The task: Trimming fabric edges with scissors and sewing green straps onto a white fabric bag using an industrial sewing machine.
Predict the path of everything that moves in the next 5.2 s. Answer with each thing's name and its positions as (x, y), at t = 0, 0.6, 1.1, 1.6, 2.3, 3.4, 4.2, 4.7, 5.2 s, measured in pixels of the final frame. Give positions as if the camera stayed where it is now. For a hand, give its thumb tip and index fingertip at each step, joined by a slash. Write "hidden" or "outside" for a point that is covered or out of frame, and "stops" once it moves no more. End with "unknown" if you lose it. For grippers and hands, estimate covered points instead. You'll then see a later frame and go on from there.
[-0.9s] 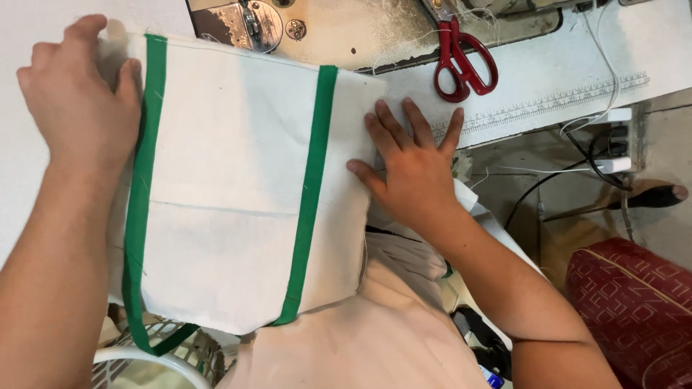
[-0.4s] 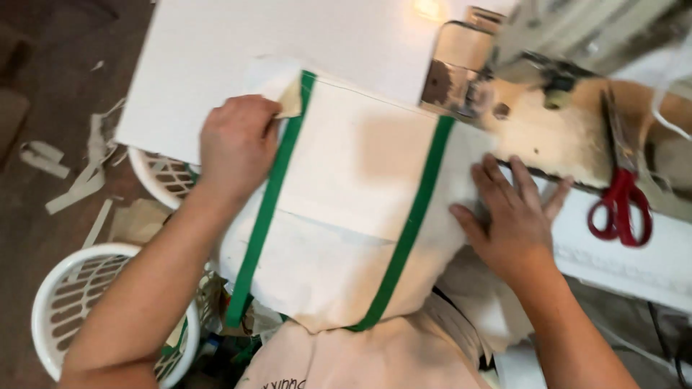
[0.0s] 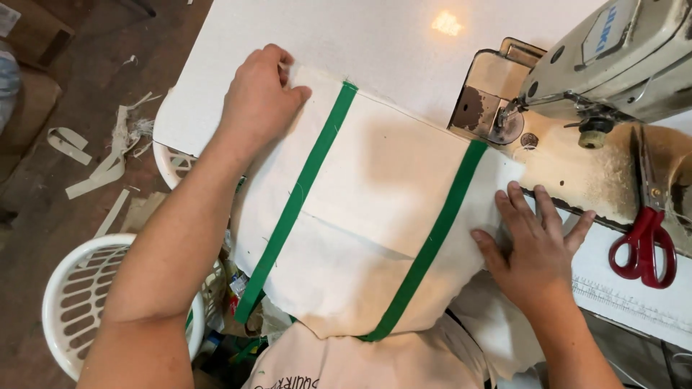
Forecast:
white fabric bag with green straps: (365, 205) (363, 201) (362, 208) (367, 213) (377, 209) (372, 209) (395, 192) (398, 190) (396, 196)
left hand: (303, 90)/(290, 71) (300, 71)/(297, 70) (444, 133)/(454, 113) (480, 151)/(464, 144) (467, 168)/(470, 158) (476, 141)/(472, 135) (484, 110)/(483, 123) (478, 105)/(476, 119) (485, 126)/(485, 115)
right hand: (478, 234)/(500, 196) (478, 231)/(496, 192) (475, 232)/(494, 194) (473, 234)/(494, 193) (514, 193)/(524, 173) (528, 172)/(534, 183) (490, 176)/(502, 141) stops

